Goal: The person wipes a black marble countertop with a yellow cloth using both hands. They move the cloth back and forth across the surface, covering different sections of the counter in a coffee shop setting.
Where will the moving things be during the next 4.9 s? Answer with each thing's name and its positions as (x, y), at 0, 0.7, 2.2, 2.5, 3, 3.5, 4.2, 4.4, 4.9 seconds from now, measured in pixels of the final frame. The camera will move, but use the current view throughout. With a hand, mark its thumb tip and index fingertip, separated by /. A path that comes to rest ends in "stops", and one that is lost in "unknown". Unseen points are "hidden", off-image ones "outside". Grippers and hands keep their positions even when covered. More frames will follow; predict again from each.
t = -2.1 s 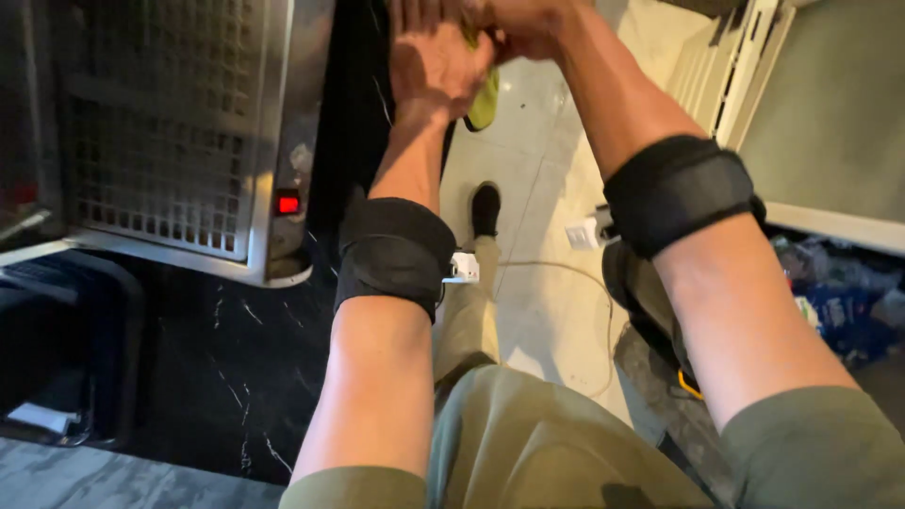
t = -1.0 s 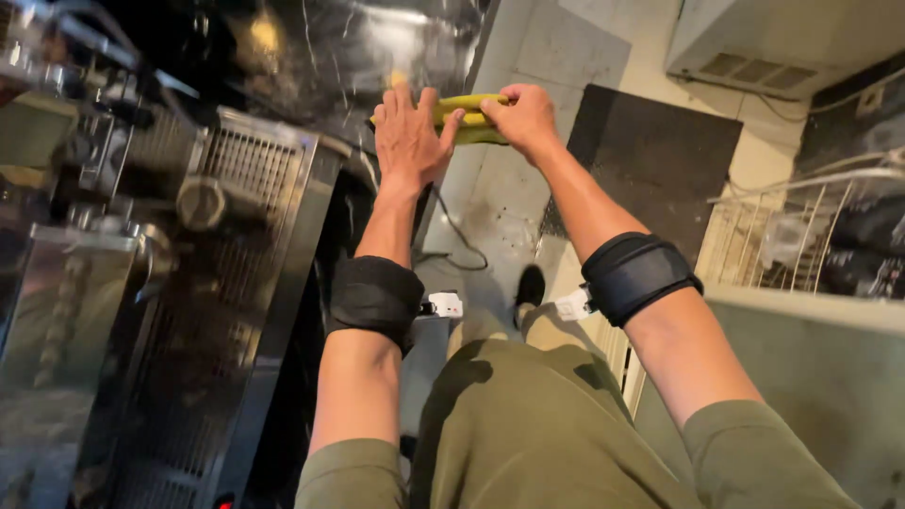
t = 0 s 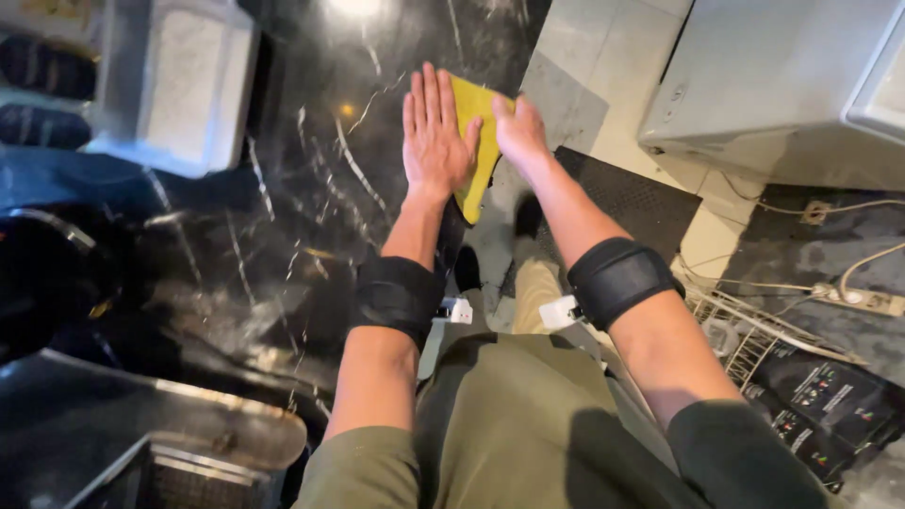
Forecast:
yellow cleaning cloth: (472, 130) outside (440, 26) outside (399, 206) (375, 461) (317, 507) outside outside
left hand: (478, 120)/(439, 73) outside (415, 50)/outside (416, 39)/(369, 5) (401, 256)/(386, 248) (399, 484)/(382, 490) outside outside outside
right hand: (498, 96)/(504, 106) outside (438, 12)/outside (394, 2)/outside (400, 213)/(363, 207) (367, 432)/(350, 447) outside outside outside

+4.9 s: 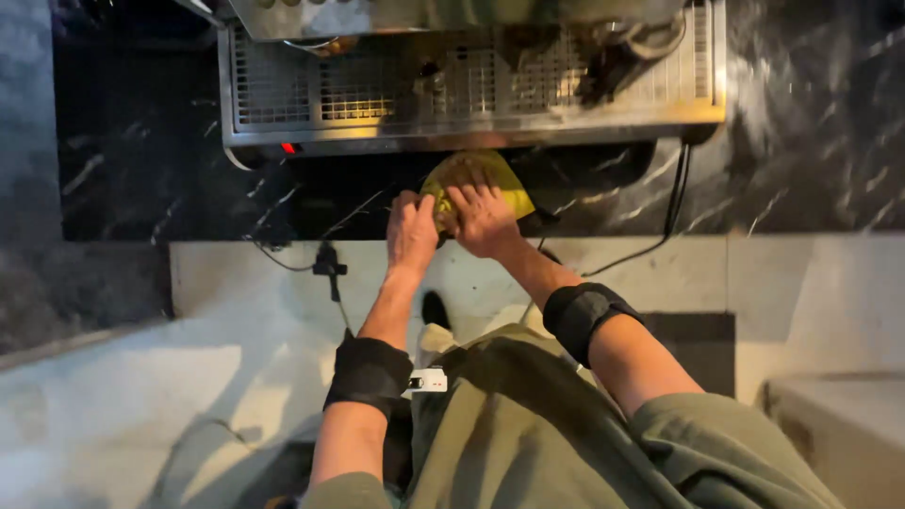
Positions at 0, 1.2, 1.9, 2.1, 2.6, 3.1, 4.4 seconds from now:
yellow cleaning cloth: (474, 189) (551, 217) (581, 207) (568, 211) (521, 212) (515, 219) (787, 203)
left hand: (428, 213)/(428, 199) (514, 227)/(514, 221) (550, 206)/(541, 191) (535, 208)/(532, 193) (494, 217)/(487, 199) (493, 217)/(485, 201) (801, 205)/(837, 161)
right hand: (444, 216)/(450, 184) (576, 202)/(583, 192) (569, 209)/(595, 179) (547, 216)/(572, 184) (515, 214)/(534, 195) (521, 207)/(544, 205) (840, 168)/(870, 161)

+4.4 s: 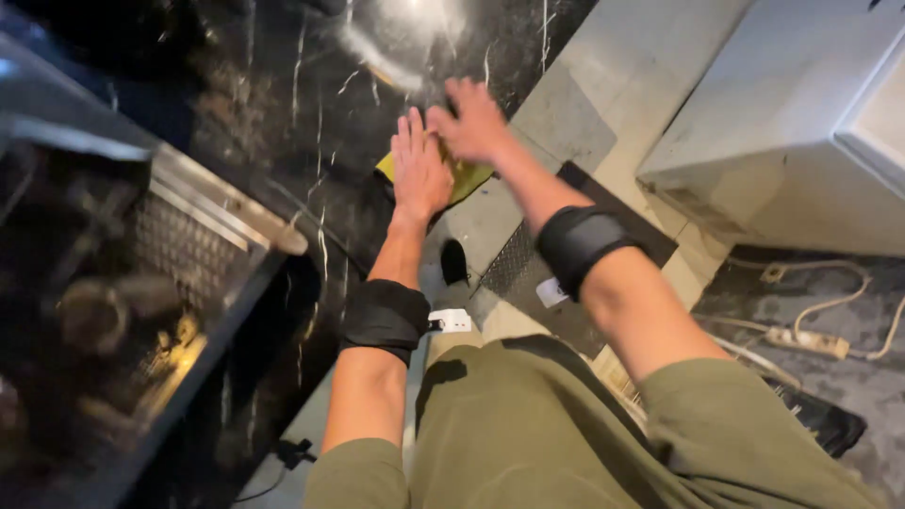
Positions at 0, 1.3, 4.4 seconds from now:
yellow cleaning cloth: (441, 167) outside outside
left hand: (448, 161)/(427, 116) outside outside
right hand: (438, 112)/(453, 82) outside unknown

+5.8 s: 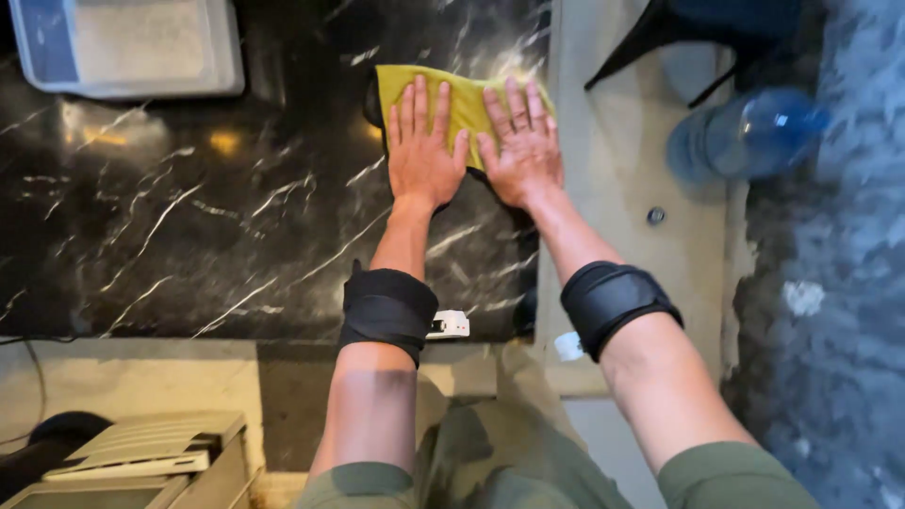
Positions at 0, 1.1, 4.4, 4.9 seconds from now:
yellow cleaning cloth: (462, 116) outside outside outside
left hand: (468, 136)/(445, 85) outside outside unknown
right hand: (481, 141)/(490, 90) outside unknown

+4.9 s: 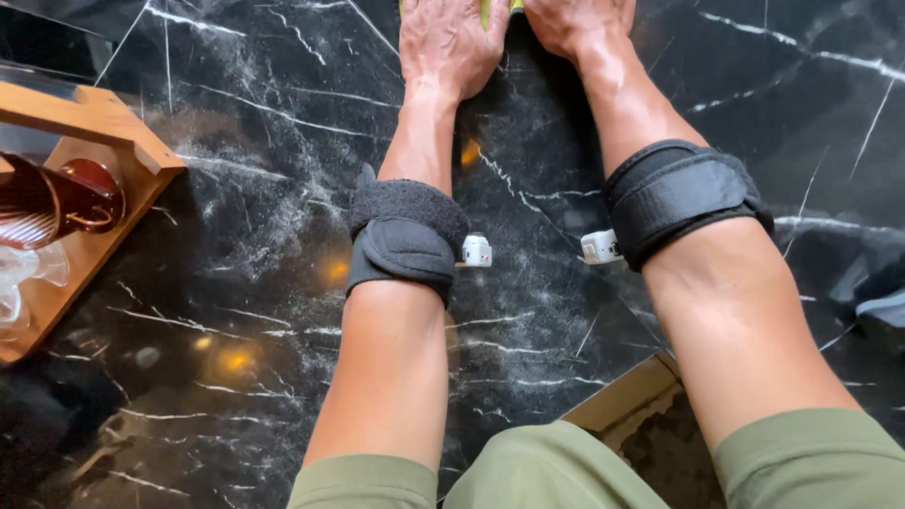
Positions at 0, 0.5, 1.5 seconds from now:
yellow cleaning cloth: (485, 99) (484, 131) (246, 348)

